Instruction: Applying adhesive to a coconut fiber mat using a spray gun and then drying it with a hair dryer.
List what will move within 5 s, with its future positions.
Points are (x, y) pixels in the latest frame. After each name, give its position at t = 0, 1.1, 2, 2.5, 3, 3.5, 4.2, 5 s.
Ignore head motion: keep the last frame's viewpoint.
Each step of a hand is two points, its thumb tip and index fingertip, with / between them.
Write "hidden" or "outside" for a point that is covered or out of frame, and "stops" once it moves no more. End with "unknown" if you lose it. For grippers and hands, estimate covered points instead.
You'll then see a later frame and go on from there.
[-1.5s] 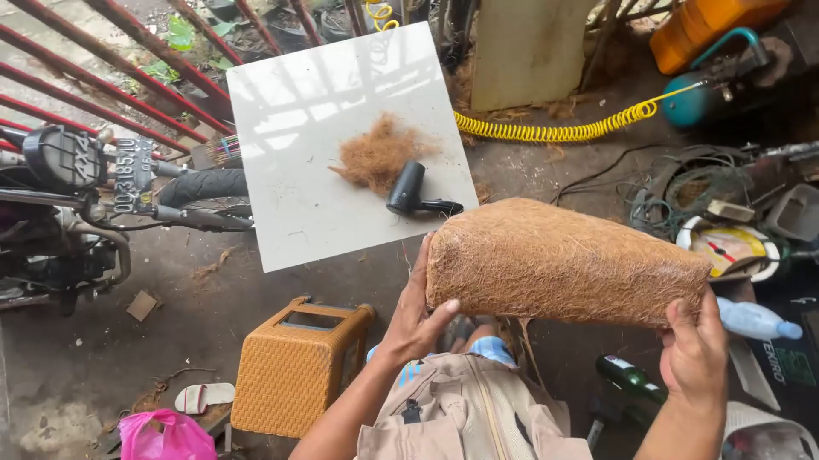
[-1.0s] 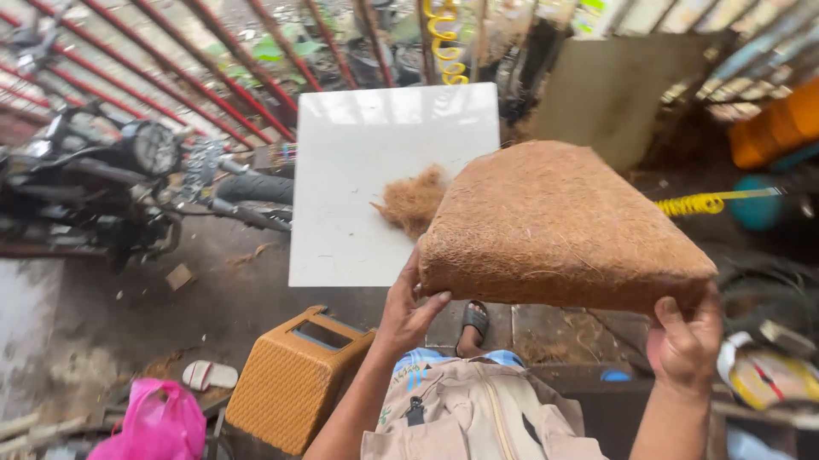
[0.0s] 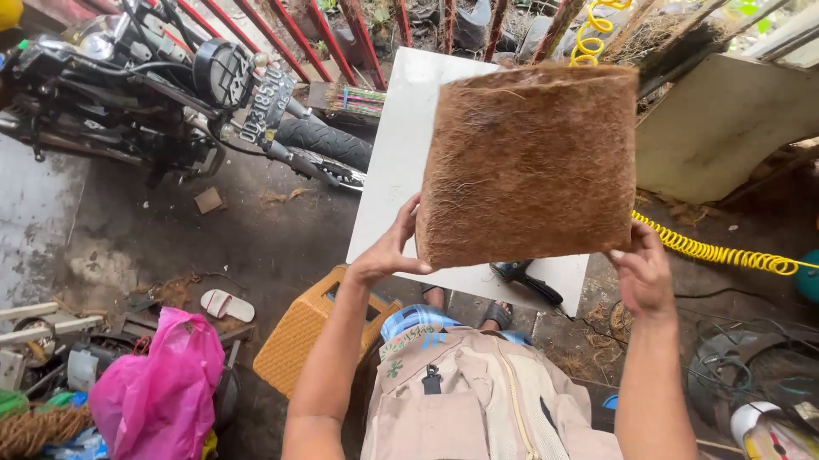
brown molded coconut fiber mat: (529, 166) (399, 164) (405, 166) (402, 171) (420, 187) (427, 129) (556, 84) (599, 62)
left hand: (431, 270)/(426, 192) (409, 209)/(404, 210) (410, 210)/(382, 201) (364, 229)/(348, 193) (361, 224)/(353, 188) (425, 193)/(378, 152) (543, 168)/(499, 95) (567, 141)/(496, 96)
right hand: (617, 253)/(624, 220) (461, 230)/(478, 220) (434, 239)/(447, 229) (511, 213)/(522, 202) (520, 216)/(523, 205) (603, 90)/(605, 75) (578, 74)/(572, 54) outside

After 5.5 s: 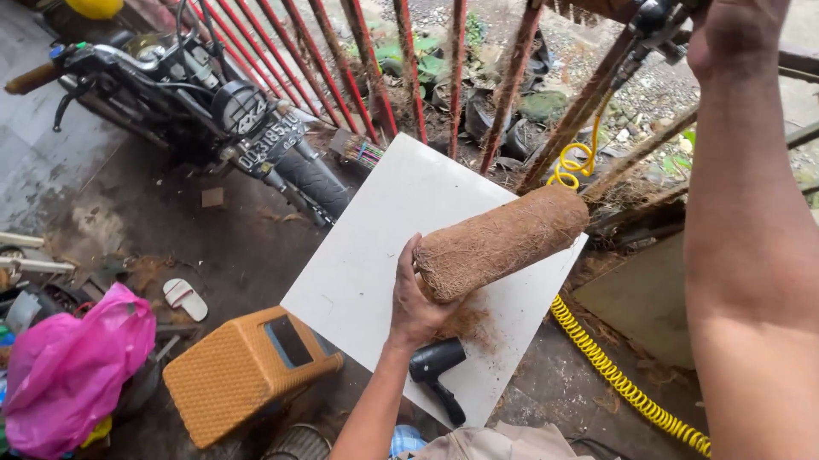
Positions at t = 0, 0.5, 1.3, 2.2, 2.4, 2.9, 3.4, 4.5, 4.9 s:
brown molded coconut fiber mat: (499, 243) (462, 235) (383, 213) (417, 239) (441, 252) stops
green spray gun with metal cup: hidden hidden (644, 297) (780, 309) (757, 308) (660, 302) (661, 297) (635, 287) (632, 287)
left hand: (468, 294)/(413, 238) (440, 292)/(376, 246) (370, 268)/(315, 232) (415, 325)/(421, 289) (551, 339)/(552, 307) (761, 364)/(791, 355) (772, 360)/(766, 346) (757, 375)/(753, 335) (711, 326)/(712, 322)

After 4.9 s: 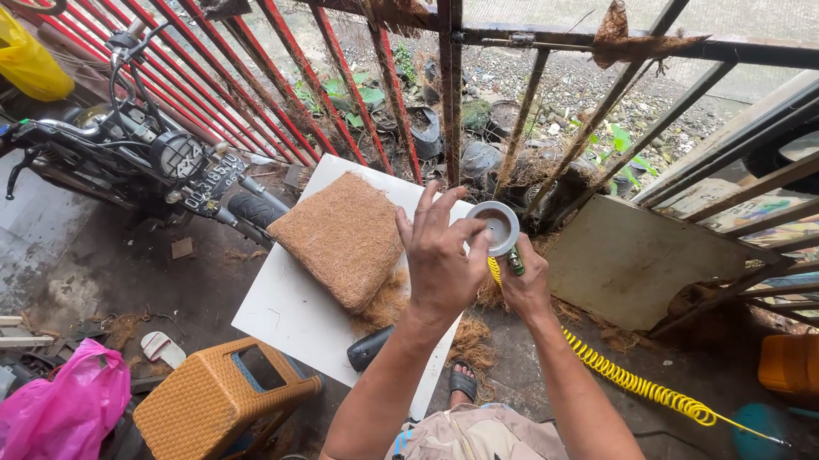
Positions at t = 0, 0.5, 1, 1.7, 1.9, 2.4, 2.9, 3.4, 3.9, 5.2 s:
green spray gun with metal cup: (499, 238) (494, 235) (490, 232) (491, 232) (498, 234) (508, 233) (653, 130) (592, 286) (618, 343) (537, 333)
left hand: (486, 233)/(486, 230) (476, 232)/(481, 232) (476, 229)/(478, 229) (448, 235)/(452, 240) (431, 227)/(420, 252) (491, 267)/(479, 253) (454, 300)/(460, 308) (521, 312)/(501, 280) (541, 341)/(522, 329) (325, 284)/(318, 289)
right hand: (498, 252)/(497, 231) (496, 250)/(495, 228) (490, 247)/(492, 230) (486, 244)/(490, 233) (486, 244)/(490, 237) (490, 252)/(492, 253) (605, 141)/(603, 137) (545, 315)/(539, 321) (560, 363)/(556, 370) (502, 354)/(497, 340)

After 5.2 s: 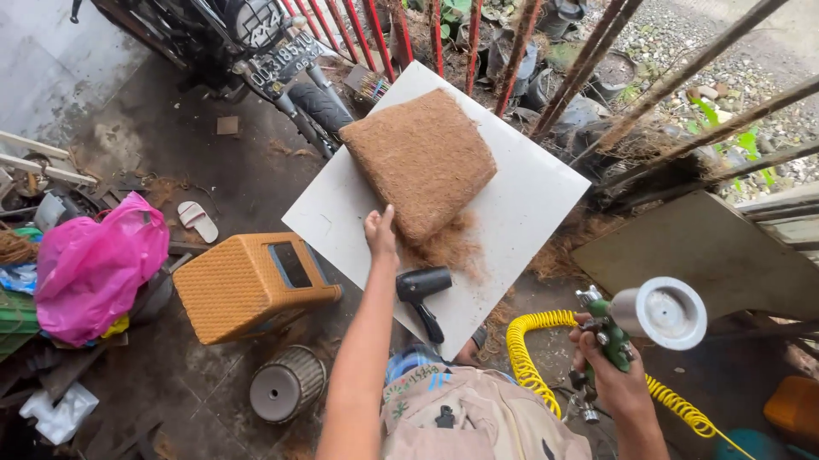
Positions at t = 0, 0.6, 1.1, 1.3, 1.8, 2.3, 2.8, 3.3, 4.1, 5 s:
brown molded coconut fiber mat: (420, 164) (414, 159) (388, 141) (382, 128) (408, 125) (419, 124) (426, 123) (440, 126) (435, 140) (423, 141)
green spray gun with metal cup: (630, 327) (595, 329) (564, 310) (554, 297) (535, 255) (548, 249) (542, 246) (572, 221) (623, 210) (617, 199)
left hand: (391, 208)/(377, 211) (390, 182)/(391, 181) (353, 162)/(361, 161) (357, 157)/(367, 162) (389, 150)/(398, 169) (401, 152)/(410, 169) (402, 153)/(416, 171) (399, 160)/(411, 174) (363, 158)/(406, 158) (350, 158)/(392, 161)
right hand: (582, 337)/(576, 320) (554, 328)/(551, 316) (529, 313)/(523, 304) (517, 306)/(510, 300) (510, 279)/(515, 289) (523, 273)/(524, 286) (521, 269)/(522, 282) (542, 249)/(540, 259) (579, 236)/(573, 246) (575, 228)/(571, 242)

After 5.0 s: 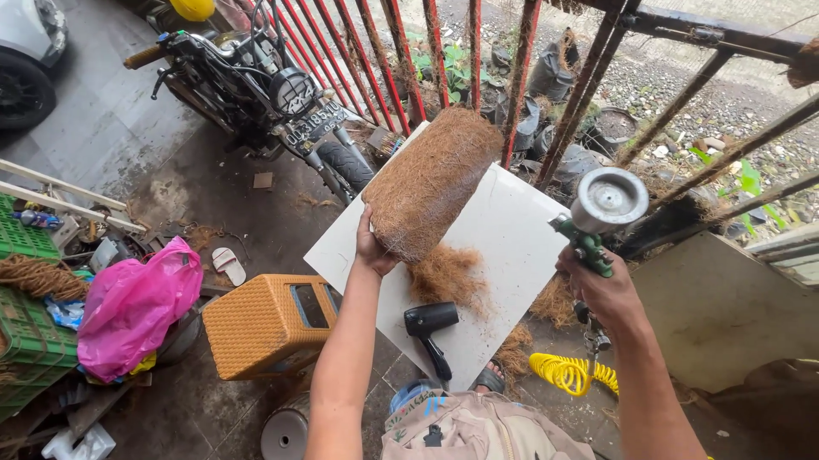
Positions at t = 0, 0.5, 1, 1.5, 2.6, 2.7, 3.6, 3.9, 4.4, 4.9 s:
brown molded coconut fiber mat: (431, 184) (437, 189) (439, 188) (444, 185) (437, 187) (436, 187) (434, 192) (443, 198) (456, 209) (459, 202)
green spray gun with metal cup: (595, 224) (601, 207) (584, 236) (601, 235) (589, 277) (586, 276) (545, 283) (579, 256) (572, 246) (560, 242)
left hand: (367, 198)/(404, 201) (376, 204)/(401, 202) (376, 203)/(408, 204) (382, 206)/(416, 205) (427, 226)/(390, 217) (429, 227)/(392, 217) (437, 231)/(397, 222) (438, 240)/(398, 224) (444, 258)/(403, 228) (447, 250)/(407, 205)
right hand: (560, 250)/(558, 264) (570, 241)/(573, 254) (562, 268)/(564, 273) (569, 262)/(569, 272) (561, 293)/(560, 308) (559, 296)/(558, 307) (531, 316)/(534, 317) (558, 289)/(562, 299) (553, 274)/(555, 284) (534, 275)/(536, 276)

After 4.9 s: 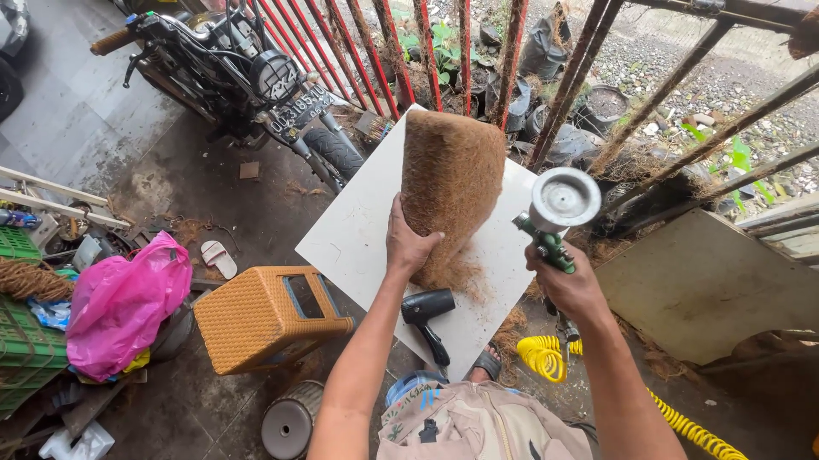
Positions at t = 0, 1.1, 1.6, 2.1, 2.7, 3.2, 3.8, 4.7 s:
brown molded coconut fiber mat: (450, 185) (393, 143) (375, 143) (371, 157) (382, 172) (428, 177) (385, 130) (357, 136)
green spray gun with metal cup: (555, 224) (579, 179) (542, 198) (510, 209) (507, 222) (531, 248) (526, 249) (468, 251)
left hand: (440, 235)/(397, 191) (371, 194)/(384, 161) (362, 193)/(359, 163) (359, 215)/(323, 182) (350, 240)/(354, 209) (357, 219)/(363, 212) (360, 204)/(315, 166) (356, 190)/(359, 159)
right hand: (529, 258)/(531, 259) (542, 215)/(543, 228) (518, 233)/(521, 247) (481, 231)/(479, 233) (471, 234)/(485, 232) (479, 257)/(503, 244) (487, 257)/(497, 245) (435, 268)/(440, 283)

